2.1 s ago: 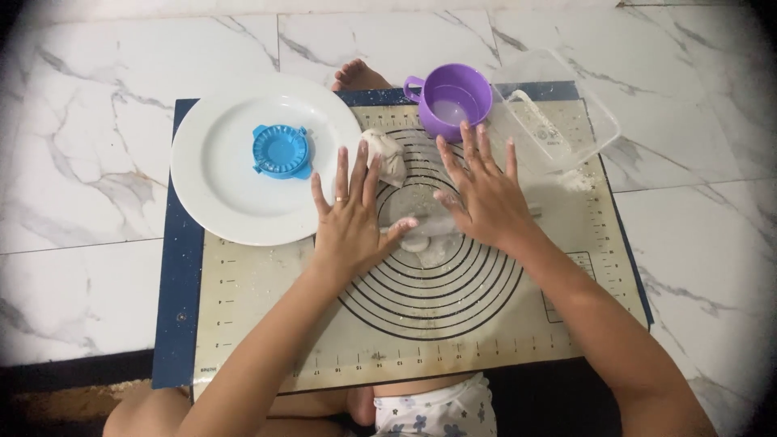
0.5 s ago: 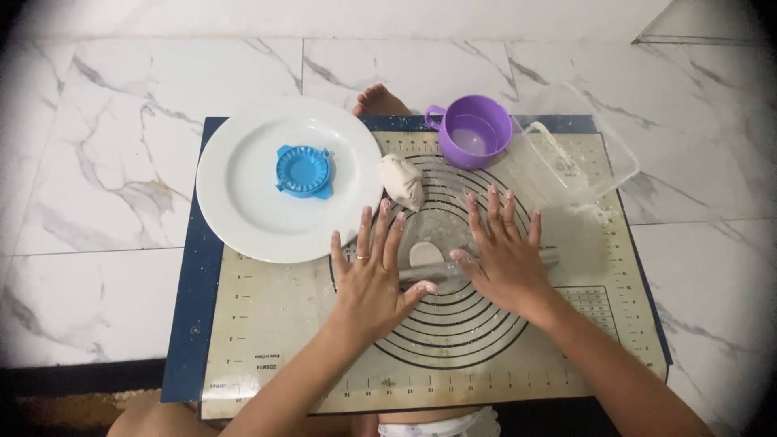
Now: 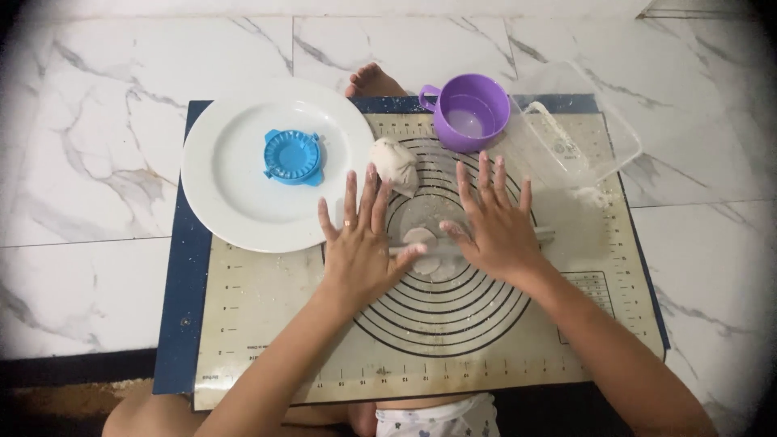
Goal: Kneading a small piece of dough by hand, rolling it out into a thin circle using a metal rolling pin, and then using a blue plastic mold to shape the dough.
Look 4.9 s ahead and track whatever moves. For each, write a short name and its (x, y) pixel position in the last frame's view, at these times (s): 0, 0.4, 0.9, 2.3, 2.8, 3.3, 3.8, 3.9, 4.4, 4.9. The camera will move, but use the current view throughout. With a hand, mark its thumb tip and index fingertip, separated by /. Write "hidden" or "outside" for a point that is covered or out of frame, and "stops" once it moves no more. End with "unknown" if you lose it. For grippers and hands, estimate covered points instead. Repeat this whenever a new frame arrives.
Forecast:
metal rolling pin: (447, 246) (448, 241) (449, 253) (444, 243) (440, 232) (454, 232) (456, 166) (458, 158) (459, 152) (457, 152)
left hand: (427, 247)/(386, 180) (428, 237)/(386, 171) (436, 265)/(390, 196) (426, 266)/(382, 200) (431, 248)/(394, 171) (343, 235)/(333, 202) (441, 247)/(419, 222) (433, 245)/(417, 223) (428, 234)/(420, 221) (430, 242)/(416, 220)
right hand: (442, 223)/(460, 165) (441, 217)/(456, 162) (449, 241)/(469, 189) (432, 230)/(458, 167) (435, 212)/(458, 150) (465, 247)/(478, 219) (474, 184)/(495, 160) (476, 182)/(499, 154) stops

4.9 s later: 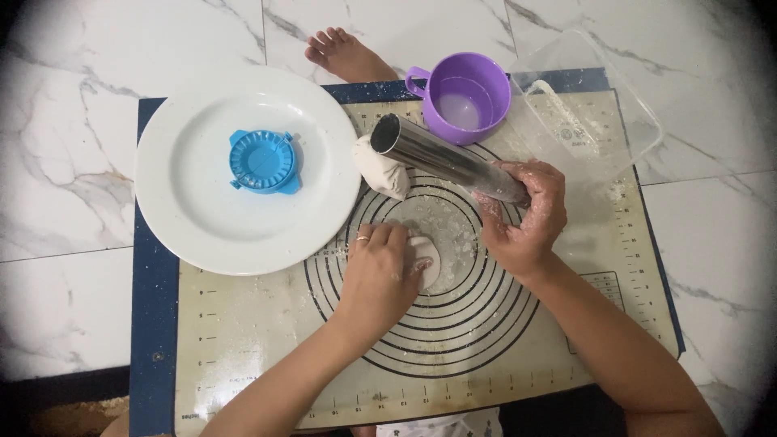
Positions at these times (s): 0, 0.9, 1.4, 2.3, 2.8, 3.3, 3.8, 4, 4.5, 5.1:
metal rolling pin: (456, 165) (560, 225) (566, 230) (566, 230) (566, 230) (566, 230) (565, 229) (563, 225) (455, 291) (446, 266)
small flat dough disc: (420, 262) (420, 264) (421, 265) (423, 261) (427, 268) (426, 293) (429, 280) (431, 284) (422, 284) (422, 284)
clear plastic knife: (461, 187) (461, 187) (463, 190) (478, 239) (474, 273) (567, 213) stops
left hand: (427, 262)/(410, 237) (425, 268)/(413, 245) (437, 282)/(420, 239) (444, 300)/(412, 215) (438, 301)/(412, 234) (426, 295)/(422, 277) (430, 283)/(422, 265) (431, 287)/(423, 268) (425, 261)/(376, 202) (412, 230)/(370, 166)
right hand: (476, 198)/(508, 167) (565, 245)/(583, 221) (472, 212)/(477, 186) (485, 237)/(493, 238) (475, 259)/(484, 259) (584, 211)/(596, 213) (548, 231)/(570, 209) (551, 231)/(565, 207) (452, 299)/(445, 273) (436, 248)/(454, 186)

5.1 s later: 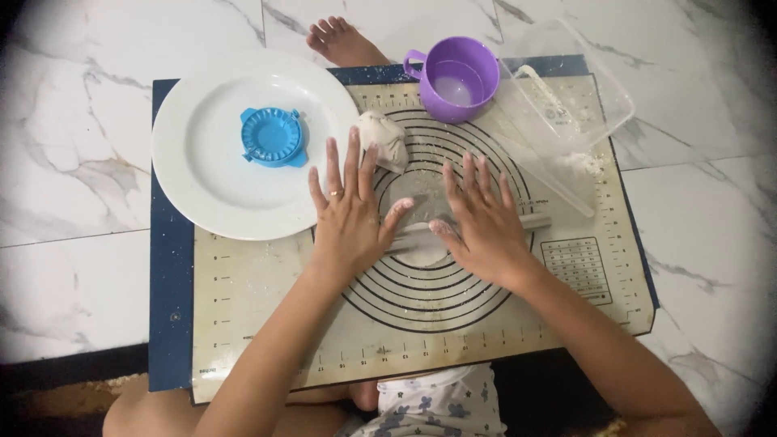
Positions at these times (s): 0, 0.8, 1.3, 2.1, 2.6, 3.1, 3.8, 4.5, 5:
metal rolling pin: (443, 232) (443, 233) (449, 257) (445, 229) (449, 257) (445, 232) (446, 257) (439, 230) (441, 255)
left hand: (412, 200)/(373, 145) (408, 184)/(368, 129) (412, 236)/(374, 181) (416, 196)/(372, 140) (435, 257)/(385, 186) (425, 215)/(374, 145) (436, 264)/(386, 198) (422, 213)/(374, 151) (428, 257)/(380, 194)
right hand: (433, 220)/(449, 164) (432, 199)/(460, 146) (435, 254)/(458, 205) (430, 206)/(461, 152) (436, 249)/(458, 207) (441, 194)/(455, 160) (452, 243)/(454, 204) (432, 192)/(447, 154) (450, 251)/(455, 199)

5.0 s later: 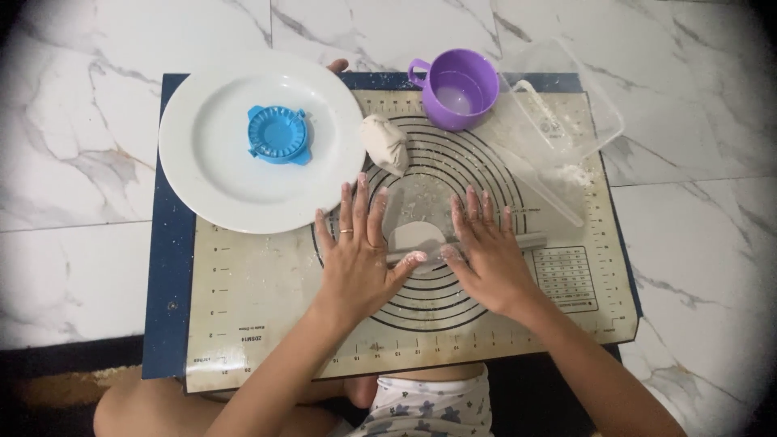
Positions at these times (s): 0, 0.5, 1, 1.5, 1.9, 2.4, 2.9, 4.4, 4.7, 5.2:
metal rolling pin: (438, 251) (435, 227) (432, 247) (436, 242) (435, 228) (436, 260) (436, 224) (434, 252) (438, 231) (440, 252)
left hand: (425, 253)/(380, 189) (418, 174)/(370, 129) (435, 226)/(387, 175) (439, 224)/(387, 166) (426, 198)/(381, 145) (439, 268)/(395, 199) (428, 182)/(376, 119) (444, 267)/(387, 193) (432, 203)/(374, 148) (432, 243)/(381, 186)
right hand: (446, 249)/(453, 199) (450, 161)/(477, 131) (446, 204)/(472, 167) (444, 193)/(470, 160) (444, 173)/(469, 144) (456, 233)/(475, 196) (449, 160)/(475, 132) (456, 221)/(476, 183) (449, 177)/(476, 143) (454, 216)/(474, 176)

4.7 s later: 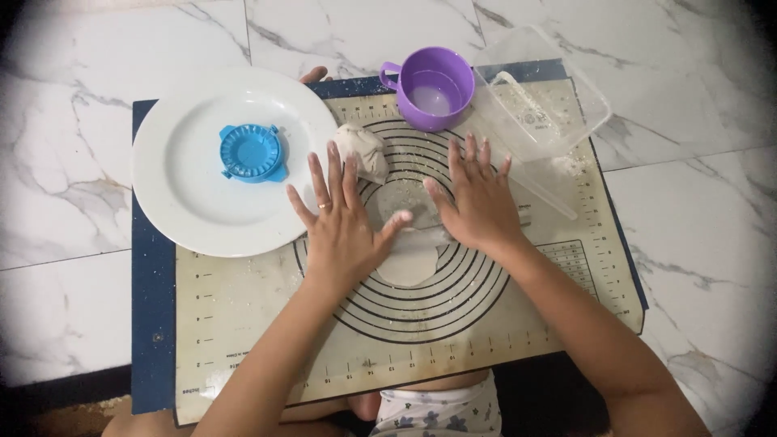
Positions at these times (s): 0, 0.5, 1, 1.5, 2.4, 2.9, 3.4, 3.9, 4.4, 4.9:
metal rolling pin: (422, 237) (426, 259) (421, 236) (417, 238) (423, 262) (467, 216) (480, 205) stops
clear plastic knife: (529, 182) (529, 182) (529, 182) (529, 182) (529, 182) (529, 182) (529, 182) (524, 179) (485, 232) (468, 238)
left hand: (410, 211)/(349, 159) (413, 252)/(359, 196) (403, 208)/(347, 159) (405, 219)/(350, 167) (438, 238)/(377, 168) (419, 260)/(381, 187) (408, 237)/(367, 179) (411, 234)/(364, 179) (424, 256)/(368, 177) (425, 301)/(399, 189)
right hand: (428, 181)/(455, 143) (435, 222)/(455, 177) (429, 186)/(452, 149) (425, 195)/(450, 157) (443, 274)/(437, 247) (485, 242)/(490, 215) (512, 209)/(528, 184) (537, 198)/(543, 186) (495, 239)/(502, 228) (474, 241)/(481, 241)

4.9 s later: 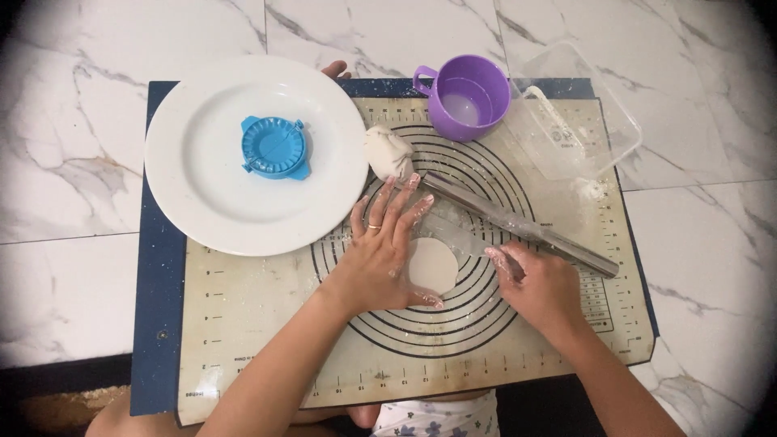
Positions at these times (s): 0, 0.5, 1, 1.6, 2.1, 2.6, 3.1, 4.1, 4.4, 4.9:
metal rolling pin: (518, 223) (518, 223) (518, 223) (518, 223) (518, 223) (518, 223) (518, 223) (520, 232) (455, 274) (430, 256)
small flat dough disc: (426, 268) (426, 268) (428, 267) (428, 286) (454, 307) (462, 311) (459, 300) (416, 263) stops
clear plastic knife: (488, 251) (478, 255) (474, 266) (471, 298) (499, 310) (502, 310) (509, 308) (547, 202) stops
left hand: (443, 314)/(428, 196) (443, 311)/(429, 194) (440, 310)/(428, 197) (445, 298)/(426, 208) (442, 286)/(443, 252) (439, 314)/(449, 284) (453, 292)/(453, 284) (407, 217)/(384, 193) (433, 243)/(391, 194) (409, 224)/(366, 161)
right hand: (496, 256)/(502, 255) (488, 257)/(493, 261) (480, 271)/(485, 273) (478, 302)/(479, 305) (504, 315)/(518, 330) (507, 310)/(532, 327) (513, 303)/(527, 312) (519, 245)/(531, 220) (465, 271)/(464, 250) (440, 225)/(448, 165)

